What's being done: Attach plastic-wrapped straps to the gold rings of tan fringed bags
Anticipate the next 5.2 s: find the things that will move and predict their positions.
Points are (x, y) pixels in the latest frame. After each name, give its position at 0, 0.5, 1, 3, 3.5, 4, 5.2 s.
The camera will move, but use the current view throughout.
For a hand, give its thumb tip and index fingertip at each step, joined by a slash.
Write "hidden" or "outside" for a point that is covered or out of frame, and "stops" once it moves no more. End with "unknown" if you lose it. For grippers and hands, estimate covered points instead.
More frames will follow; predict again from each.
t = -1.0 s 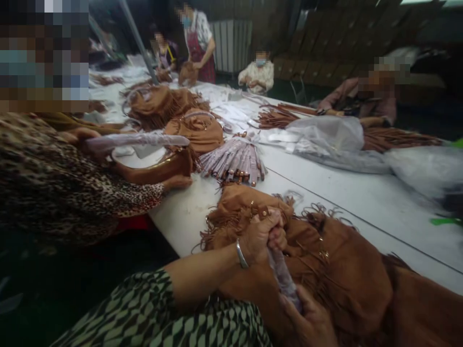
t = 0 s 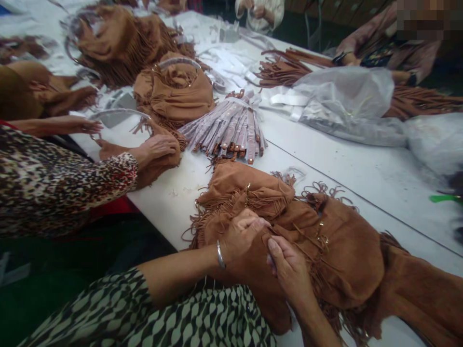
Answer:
plastic-wrapped strap: (273, 262) (286, 263) (277, 261) hidden (278, 266) (291, 273) hidden
tan fringed bag with gold rings: (250, 270) (243, 248) (248, 257) hidden (238, 256) (251, 263) (248, 262)
left hand: (262, 220)/(269, 225) (255, 201)/(252, 197) (262, 220)/(256, 206) (229, 68)/(229, 68) (253, 213)/(250, 205) (254, 221)/(254, 211) (253, 224)/(254, 216)
right hand: (269, 237)/(263, 245) (278, 229)/(279, 240) (267, 210)/(270, 217) unknown

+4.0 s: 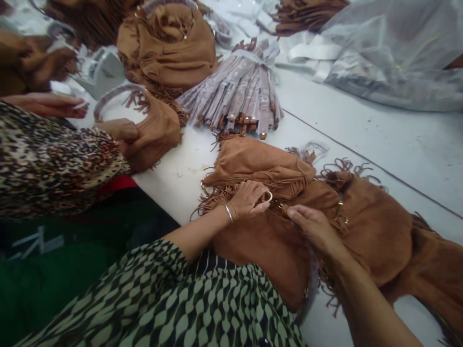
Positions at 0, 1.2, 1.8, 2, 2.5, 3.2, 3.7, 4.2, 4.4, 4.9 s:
plastic-wrapped strap: (313, 262) hidden (302, 256) (300, 255) (304, 248) (303, 245) (295, 244) (293, 254) (290, 260) (291, 251)
tan fringed bag with gold rings: (264, 246) (260, 244) (259, 243) (256, 243) (259, 241) (260, 243) (256, 244) (252, 241) (251, 242) (250, 238)
left hand: (269, 204)/(268, 193) (267, 207)/(268, 198) (267, 209)/(268, 200) (267, 212)/(268, 203) (268, 211)/(264, 204) (267, 215)/(263, 208) (264, 213)/(262, 207) (261, 209)/(259, 203) (259, 210)/(257, 206) (261, 197)/(254, 205)
right hand: (286, 210)/(286, 217) (268, 208)/(276, 205) (267, 209)/(275, 206) (267, 208)/(277, 204) (271, 204)/(275, 198) (269, 207)/(275, 201) (269, 207)/(272, 205) (266, 204)/(267, 217) (265, 208)/(266, 218) (263, 205)/(263, 213)

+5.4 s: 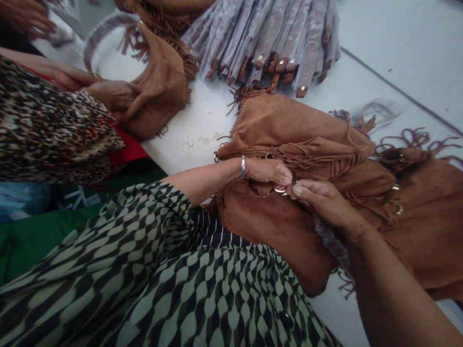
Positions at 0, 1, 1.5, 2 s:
plastic-wrapped strap: (329, 239) (346, 243) (341, 249) (362, 246)
tan fringed bag with gold rings: (273, 222) (276, 225) (274, 225) (283, 234)
left hand: (295, 186)/(280, 190) (294, 191)/(292, 181) (295, 192)/(287, 184) (335, 183)/(326, 180)
right hand: (294, 187)/(294, 198) (306, 174)/(308, 185) (301, 179)/(303, 189) (344, 251)/(359, 256)

